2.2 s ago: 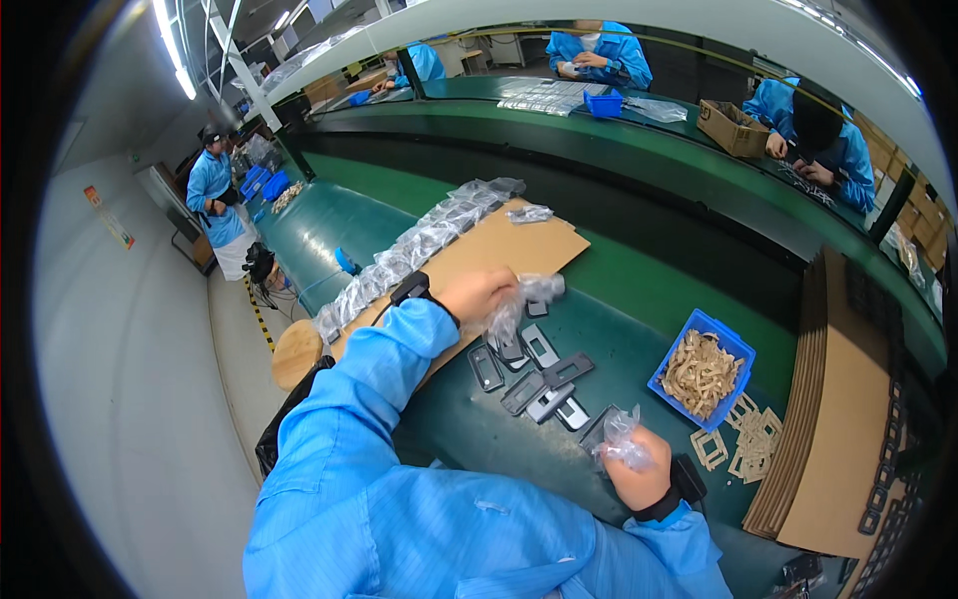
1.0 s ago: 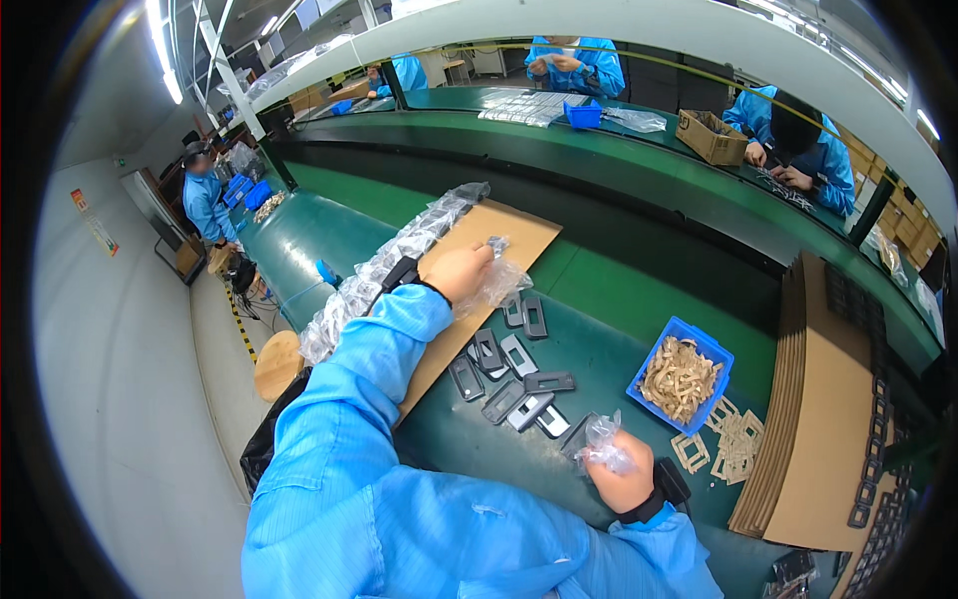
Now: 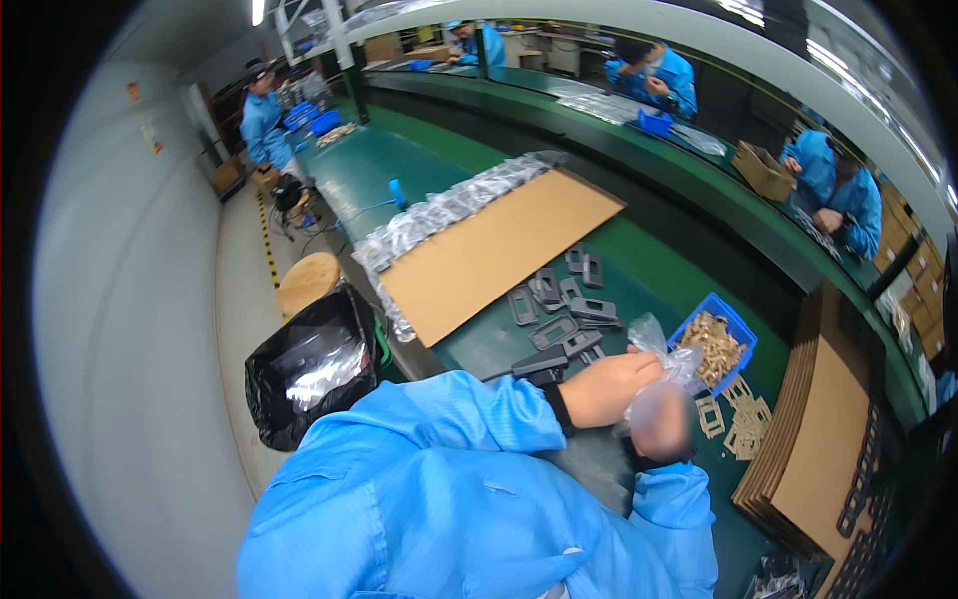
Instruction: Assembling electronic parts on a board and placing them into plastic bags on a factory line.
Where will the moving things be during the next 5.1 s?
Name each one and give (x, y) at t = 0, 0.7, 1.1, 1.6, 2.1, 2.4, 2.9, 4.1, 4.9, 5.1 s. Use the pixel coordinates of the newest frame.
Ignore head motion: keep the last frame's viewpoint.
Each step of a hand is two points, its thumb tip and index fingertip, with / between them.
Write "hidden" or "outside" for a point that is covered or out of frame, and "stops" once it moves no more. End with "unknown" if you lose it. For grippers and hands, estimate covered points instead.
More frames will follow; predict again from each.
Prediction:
bunch of clear plastic bags: (663, 364) hidden hidden (531, 332) (304, 376) (317, 366) (317, 366) hidden hidden hidden
trash bin with black liner: (316, 368) (316, 368) (316, 368) (316, 368) (316, 368) (317, 380) (318, 372) (394, 343) stops
left hand: (648, 398)/(653, 387) (662, 441)/(687, 399) (652, 420)/(655, 394) (530, 339)/(529, 337) (285, 364)/(280, 376) (271, 358)/(286, 368) (282, 366)/(273, 359) (408, 226)/(402, 226) (446, 205)/(441, 214) (429, 206)/(411, 205)
right hand: (658, 375)/(639, 354) (666, 389)/(652, 362) (717, 367)/(648, 346) (657, 409)/(613, 364) (646, 372)/(634, 367) (642, 388)/(631, 381) (639, 396)/(630, 383) (625, 407)/(624, 401) (619, 407)/(619, 399) (617, 408)/(618, 401)

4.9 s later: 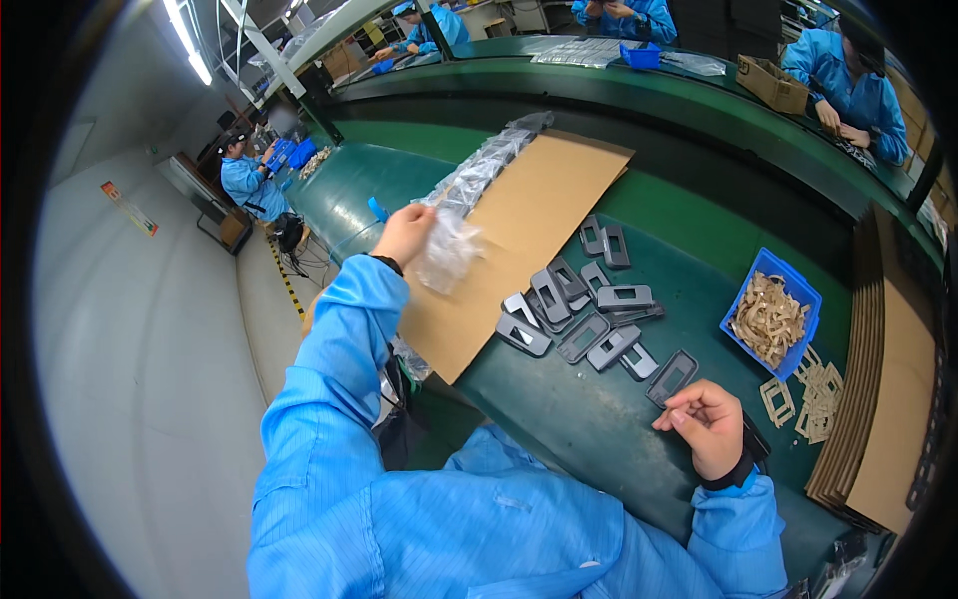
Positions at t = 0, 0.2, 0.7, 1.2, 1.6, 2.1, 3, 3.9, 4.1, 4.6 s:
strip of clear plastic bags: (467, 202) (463, 195) (477, 189) (478, 187) (476, 181) (481, 191) (483, 189) (481, 170) (482, 165) (503, 148)
gray plastic faceplate: hidden hidden hidden hidden (441, 260) (458, 274) (471, 276) stops
left hand: (433, 209)/(432, 220) (419, 213)/(401, 217) (448, 212)/(442, 217) (463, 212)/(451, 216) (453, 188)/(456, 200) (465, 238)/(458, 232) (465, 255)/(459, 236) (456, 185)/(449, 194) (463, 170)/(446, 177) (478, 177)/(469, 184)

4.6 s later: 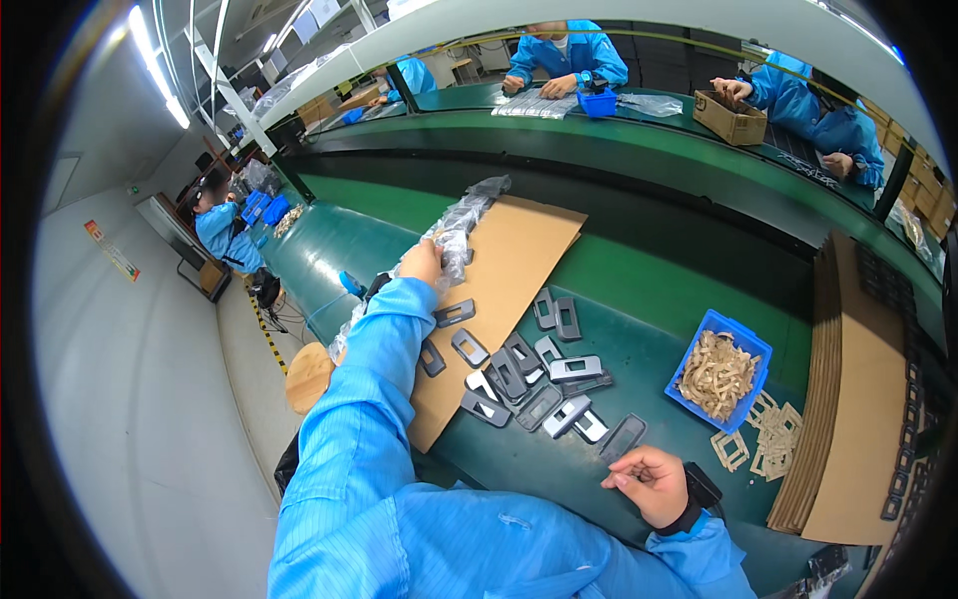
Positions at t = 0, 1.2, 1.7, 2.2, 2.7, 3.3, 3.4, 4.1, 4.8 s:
strip of clear plastic bags: (457, 229) (472, 218) (473, 213) (442, 237) (444, 229) (459, 222) (459, 218) (477, 204) (486, 202)
left hand: (438, 247)/(431, 253) (449, 222)/(438, 228) (457, 234)/(453, 233) (439, 229)/(436, 239) (424, 226)/(417, 227) (455, 271)/(440, 255) (450, 284)/(441, 258) (461, 201)/(464, 180) (460, 219)/(482, 198)

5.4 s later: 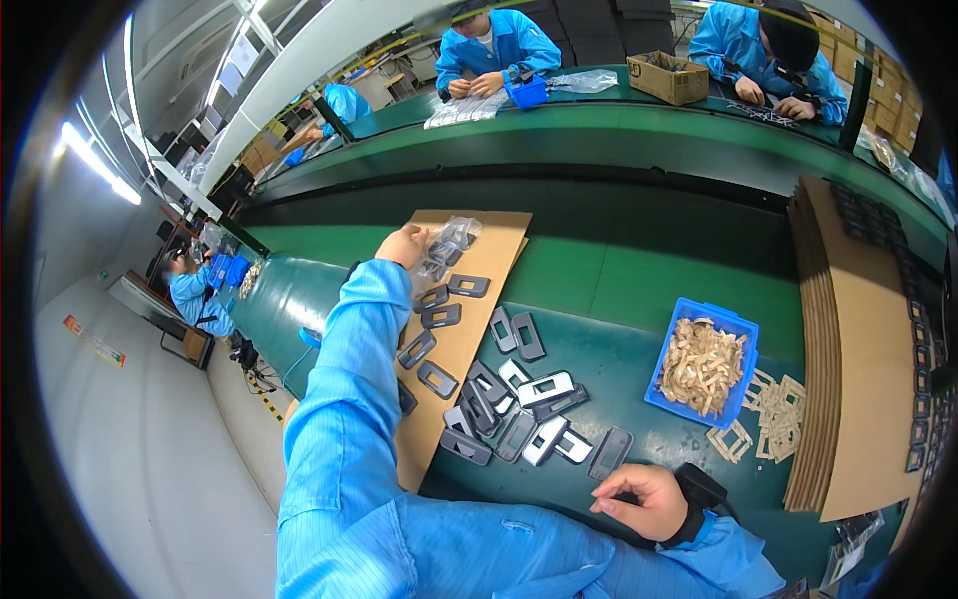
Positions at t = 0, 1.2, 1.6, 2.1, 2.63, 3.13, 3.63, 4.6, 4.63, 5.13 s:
trash bin with black liner: (288, 528) (288, 528) (288, 528) (288, 528) (288, 528) (288, 528) (288, 528) (363, 515) (364, 515) (366, 505)
strip of clear plastic bags: (446, 249) (427, 251) (406, 254) (387, 265) (391, 283) (378, 296) (302, 327) (361, 505) (361, 505) (360, 492)
left hand: (426, 229)/(419, 227) (417, 224)/(411, 231) (396, 220)/(390, 227) (377, 232)/(368, 247) (412, 307)/(398, 285) (388, 280)/(383, 280) (295, 295)/(297, 296) (306, 504)/(313, 503) (306, 506)/(312, 504) (383, 510)/(362, 497)
right hand: (601, 505)/(597, 497) (599, 502)/(593, 494) (598, 500)/(593, 492) (598, 498)/(593, 490) (598, 499)/(593, 491) (602, 495)/(596, 487) (604, 493)/(600, 485) (625, 476)/(623, 468) stops

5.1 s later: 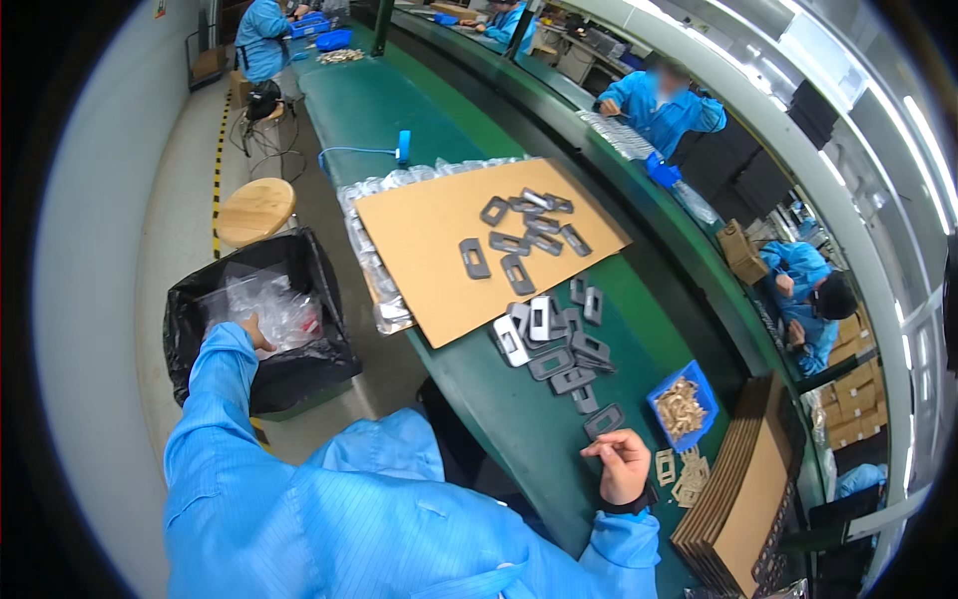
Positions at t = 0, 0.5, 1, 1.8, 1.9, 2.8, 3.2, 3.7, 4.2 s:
strip of clear plastic bags: (269, 307) (258, 315) (257, 317) (282, 306) (284, 307) (275, 324) stops
left hand: (273, 342)/(261, 313) (325, 331)/(307, 306) (328, 340)/(318, 311) (254, 311)/(263, 304) (256, 334)/(263, 330) (276, 400)/(271, 369) (266, 390)/(270, 373) (233, 356)/(233, 327) (207, 315)/(212, 313)
right hand: (603, 448)/(602, 440) (615, 449)/(617, 444) (609, 454)/(614, 452) (608, 455)/(610, 454) (608, 456)/(611, 455) (652, 479)/(652, 469) (650, 480)/(649, 471) (644, 465)/(643, 459) (622, 458)/(625, 458)

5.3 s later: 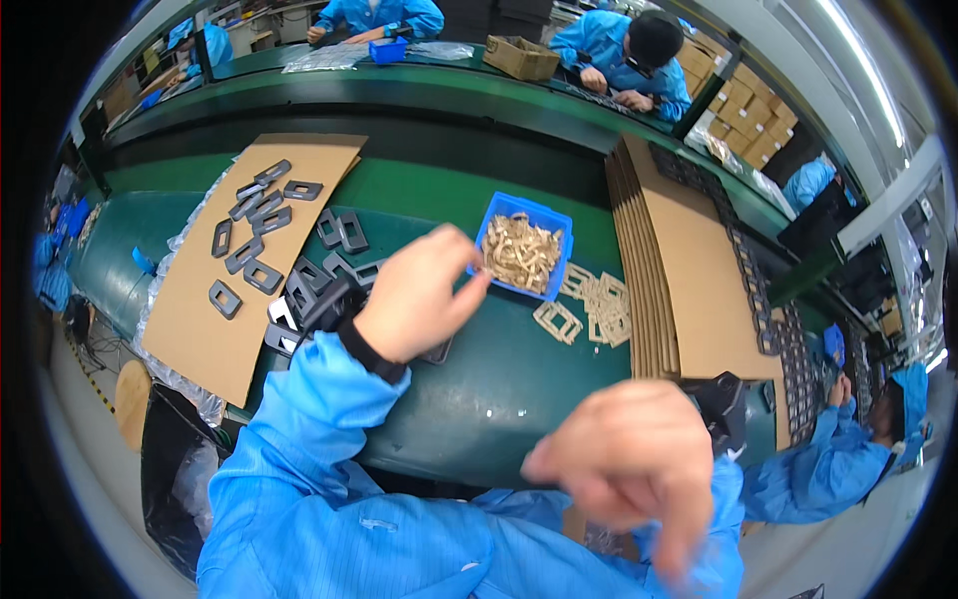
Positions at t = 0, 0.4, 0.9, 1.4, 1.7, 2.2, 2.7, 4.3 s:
gray plastic faceplate: (437, 349) (472, 352) (514, 355) (514, 355) (512, 353) stops
tan adhesive frame: (557, 322) (557, 322) (557, 322) (553, 322) (554, 322) (558, 317) (533, 330) (539, 338)
left hand: (482, 281)/(478, 267) (452, 341)/(452, 329) (499, 392)/(505, 378) (511, 351)/(511, 342) (511, 351)/(511, 344) (516, 358)/(516, 351) (510, 339)/(515, 324) (515, 344)/(524, 331)
right hand: (555, 496)/(547, 466) (575, 321)/(577, 296) (564, 342)/(564, 303) (567, 333)/(561, 313) (569, 340)/(565, 326) (568, 335)/(563, 320) (544, 361)/(540, 341) (552, 343)/(551, 327)

